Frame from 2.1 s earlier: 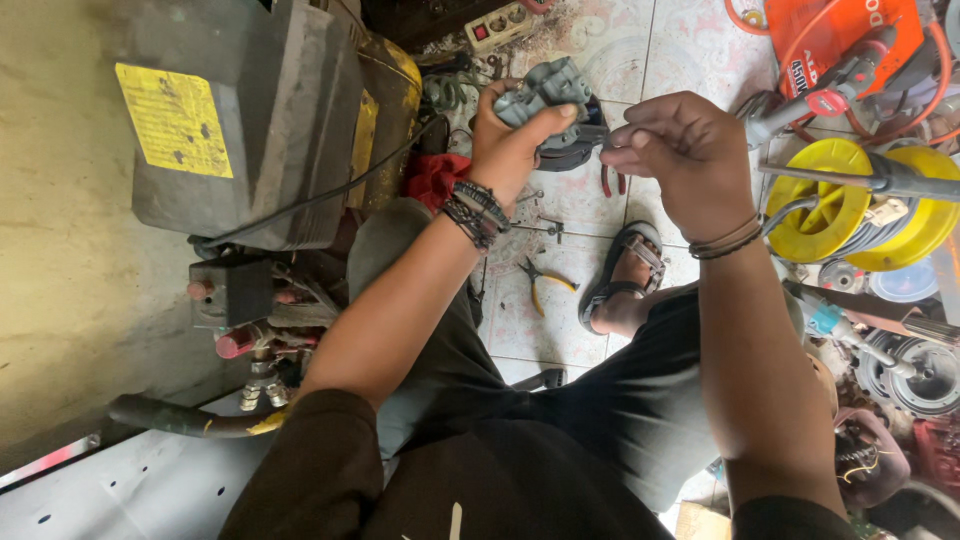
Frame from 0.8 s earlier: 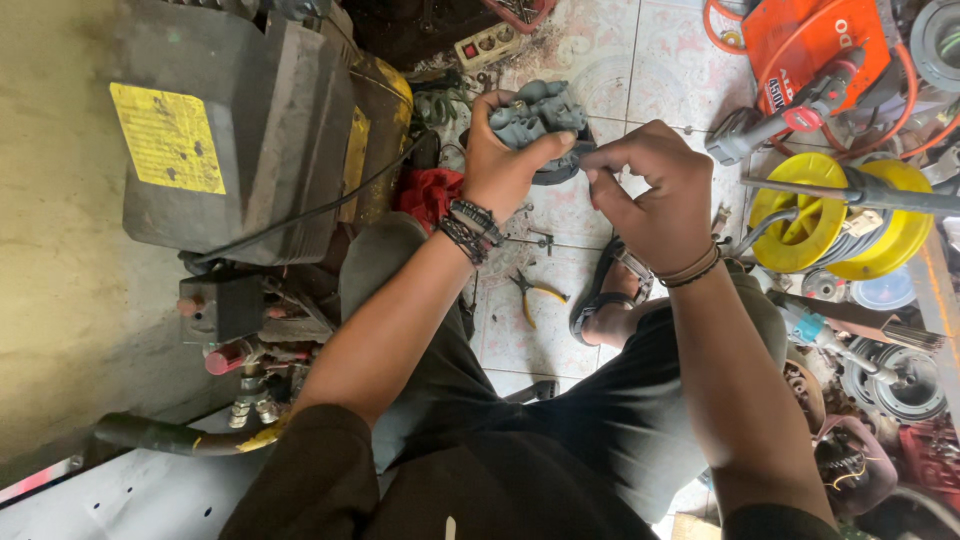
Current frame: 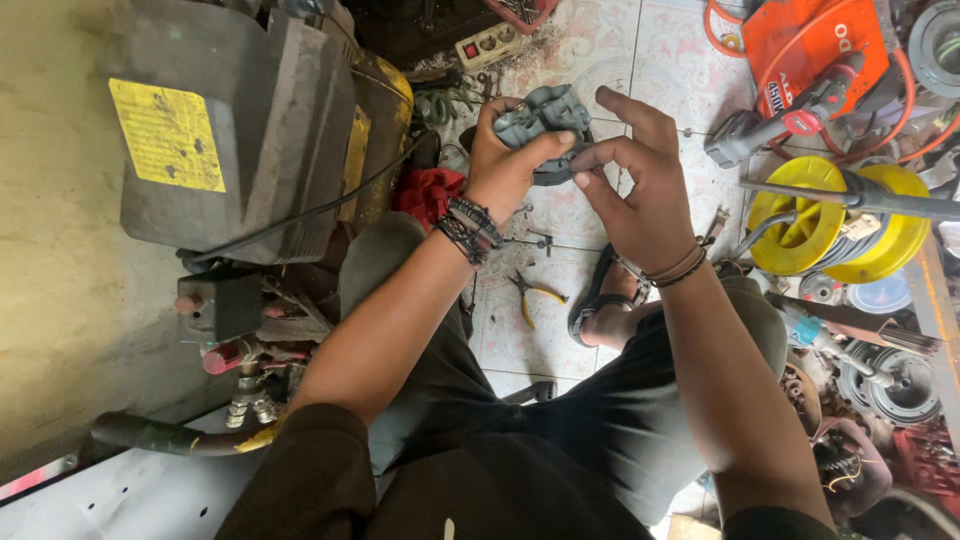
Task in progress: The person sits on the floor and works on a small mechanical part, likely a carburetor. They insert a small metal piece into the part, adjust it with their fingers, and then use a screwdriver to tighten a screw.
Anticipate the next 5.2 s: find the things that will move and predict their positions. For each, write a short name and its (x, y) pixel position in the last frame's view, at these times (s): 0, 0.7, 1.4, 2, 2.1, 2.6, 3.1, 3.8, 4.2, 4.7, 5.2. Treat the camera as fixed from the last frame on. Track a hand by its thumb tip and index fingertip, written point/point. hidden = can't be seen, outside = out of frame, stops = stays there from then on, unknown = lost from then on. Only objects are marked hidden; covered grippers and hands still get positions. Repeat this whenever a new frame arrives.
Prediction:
right hand: (577, 172)/(575, 167) (586, 177)/(582, 168) (571, 167)/(582, 162) (571, 166)/(572, 159) (572, 165)/(572, 157) (577, 162)/(597, 122) (576, 159)/(585, 152) (576, 162)/(571, 155) (566, 170)/(573, 146) (569, 164)/(570, 150) (571, 161)/(579, 149)

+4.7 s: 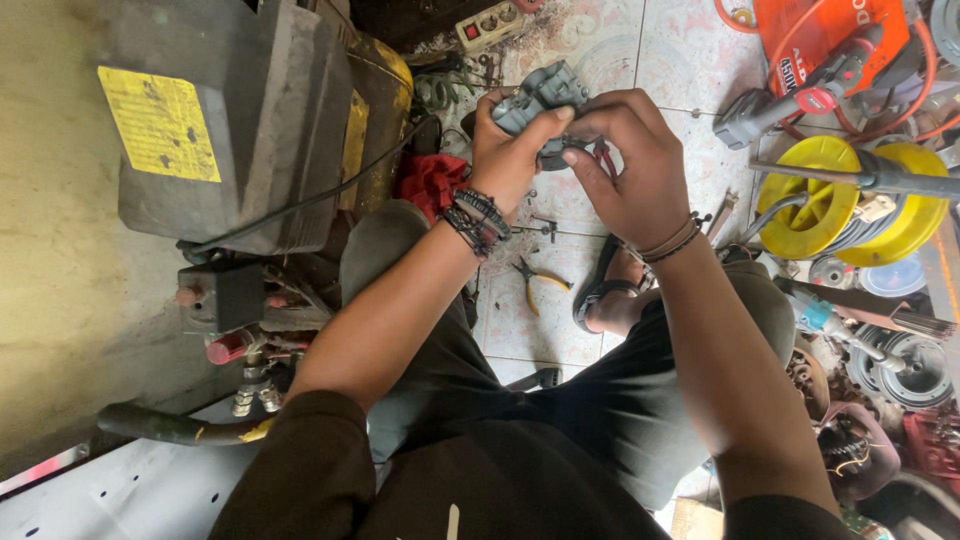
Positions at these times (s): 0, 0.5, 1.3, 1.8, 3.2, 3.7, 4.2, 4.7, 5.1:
grey metal carburetor: (540, 100) (536, 96) (539, 100) (543, 99) (555, 104) (537, 88) (563, 108) (535, 124) (524, 159)
small metal screw: (566, 145) hidden hidden (590, 138) (574, 157) hidden hidden hidden hidden
left hand: (562, 110)/(525, 95) (561, 111)/(516, 86) (564, 117)/(523, 91) (558, 113)/(523, 82) (563, 128)/(545, 81) (533, 106)/(519, 63) (570, 126)/(548, 89) (555, 115)/(513, 124) (528, 159)/(523, 165)
right hand: (568, 146)/(569, 132) (571, 143)/(580, 131) (565, 150)/(575, 138) (600, 140)/(594, 123) (580, 156)/(595, 126) (680, 107)/(689, 85) (641, 50)/(631, 58) (581, 112)/(578, 109) (582, 102)/(570, 92)

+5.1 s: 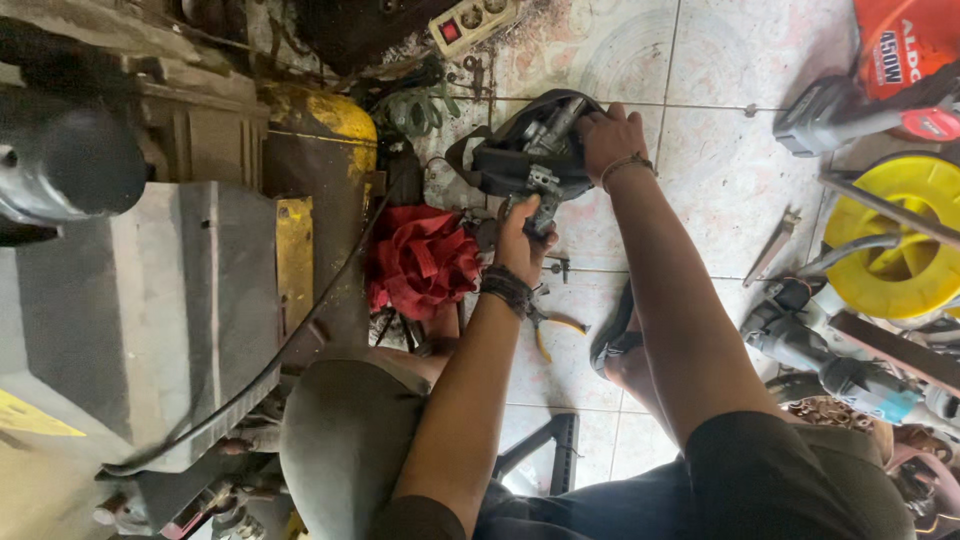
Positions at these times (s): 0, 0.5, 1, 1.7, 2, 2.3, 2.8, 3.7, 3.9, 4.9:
grey metal carburetor: (537, 199) (533, 196) (522, 183) (510, 128) (514, 136) (523, 141) (516, 137) (487, 133) (482, 133) (496, 139)
long screwdriver with blue-grey handle: hidden hidden (612, 161) (721, 184) (759, 230) (737, 256) (734, 241) (719, 182) (716, 179) (730, 206)
left hand: (541, 200)/(536, 205) (534, 194)/(532, 199) (518, 182)/(522, 180) (521, 150)/(499, 113) (532, 154)/(498, 117) (543, 165)/(506, 125) (538, 158)/(494, 121) (522, 151)/(458, 121) (518, 151)/(456, 123) (535, 161)/(467, 120)
right hand: (595, 143)/(583, 131) (596, 157)/(586, 150) (655, 164)/(651, 165) (849, 170)/(868, 158) outside (934, 313)/(881, 269) (917, 288)/(924, 250) (841, 198)/(838, 152) (839, 197)/(797, 235) (842, 202)/(871, 188)

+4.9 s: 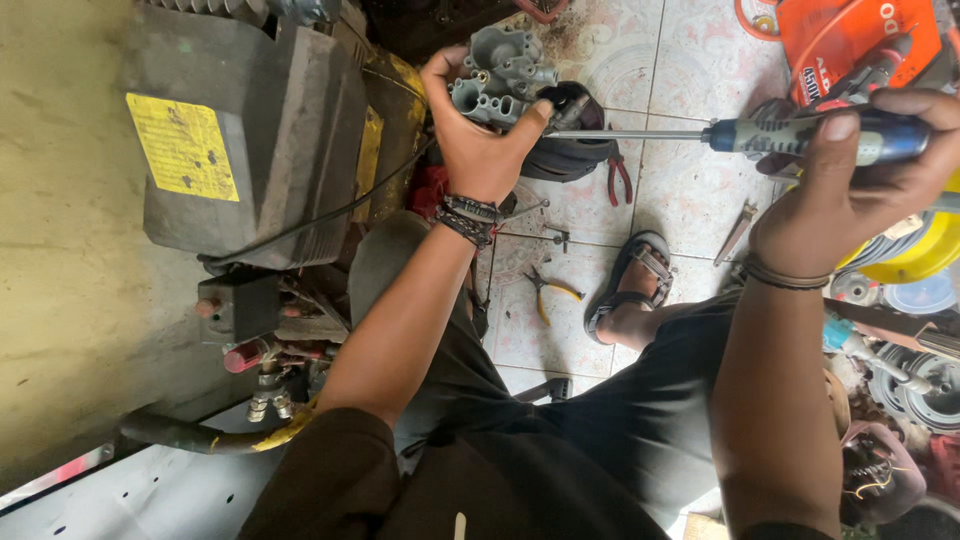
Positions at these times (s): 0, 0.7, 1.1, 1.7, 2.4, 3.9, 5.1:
grey metal carburetor: (501, 79) (509, 63) (519, 142) (535, 166) (527, 161) stops
long screwdriver with blue-grey handle: (735, 135) (702, 139) (685, 207) (678, 235) (673, 223) stops
left hand: (540, 103)/(471, 58) (549, 88)/(480, 33) (555, 158)/(487, 122) (564, 187)/(507, 143) (552, 182)/(492, 138) stops
right hand: (847, 118)/(877, 110) (784, 162)/(816, 130) (759, 233)/(791, 206) (742, 253)/(758, 241) (747, 230)/(754, 223) (740, 232)/(744, 235) (745, 231)/(737, 236)

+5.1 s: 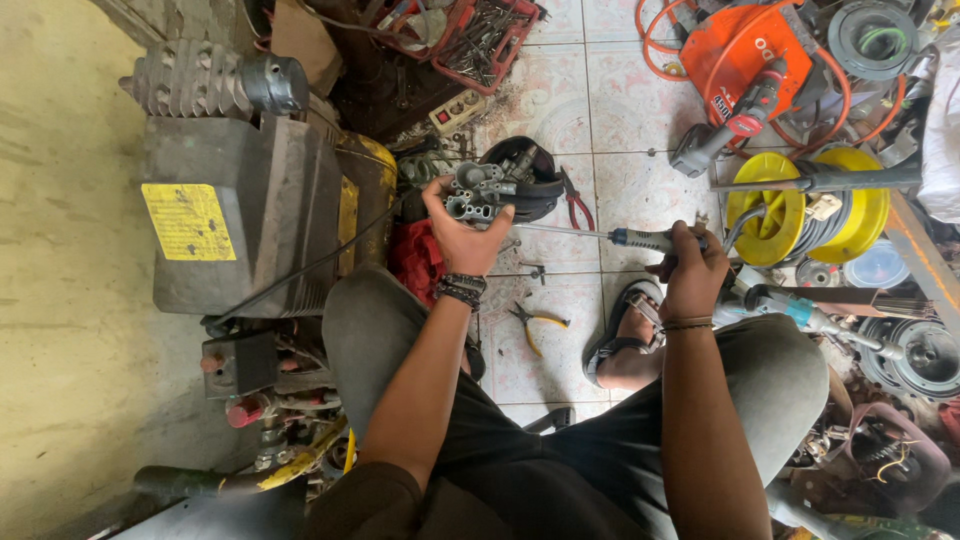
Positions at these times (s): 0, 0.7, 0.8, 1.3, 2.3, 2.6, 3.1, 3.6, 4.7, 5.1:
right hand: (680, 228)/(676, 234) (677, 230)/(677, 219) (674, 237)/(682, 214) (672, 229)/(680, 220) (694, 232)/(677, 218) (694, 226)/(672, 230) (696, 222)/(673, 238) (708, 219)/(670, 218) (690, 222)/(677, 226) (694, 218)/(677, 231)

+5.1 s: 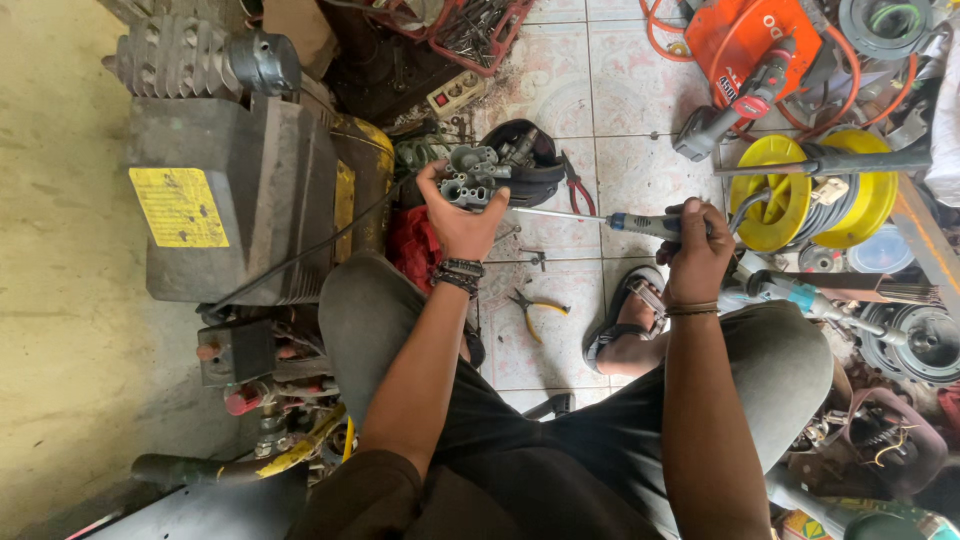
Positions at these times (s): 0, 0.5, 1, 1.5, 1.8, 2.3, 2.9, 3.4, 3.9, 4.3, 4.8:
right hand: (698, 202)/(680, 215) (695, 209)/(672, 217) (683, 214)/(677, 213) (692, 205)/(674, 219) (710, 209)/(678, 228) (692, 217)/(699, 191) (689, 209)/(693, 197) (692, 206)/(689, 210) (696, 216)/(687, 202) (693, 215)/(684, 214) (695, 209)/(680, 219)

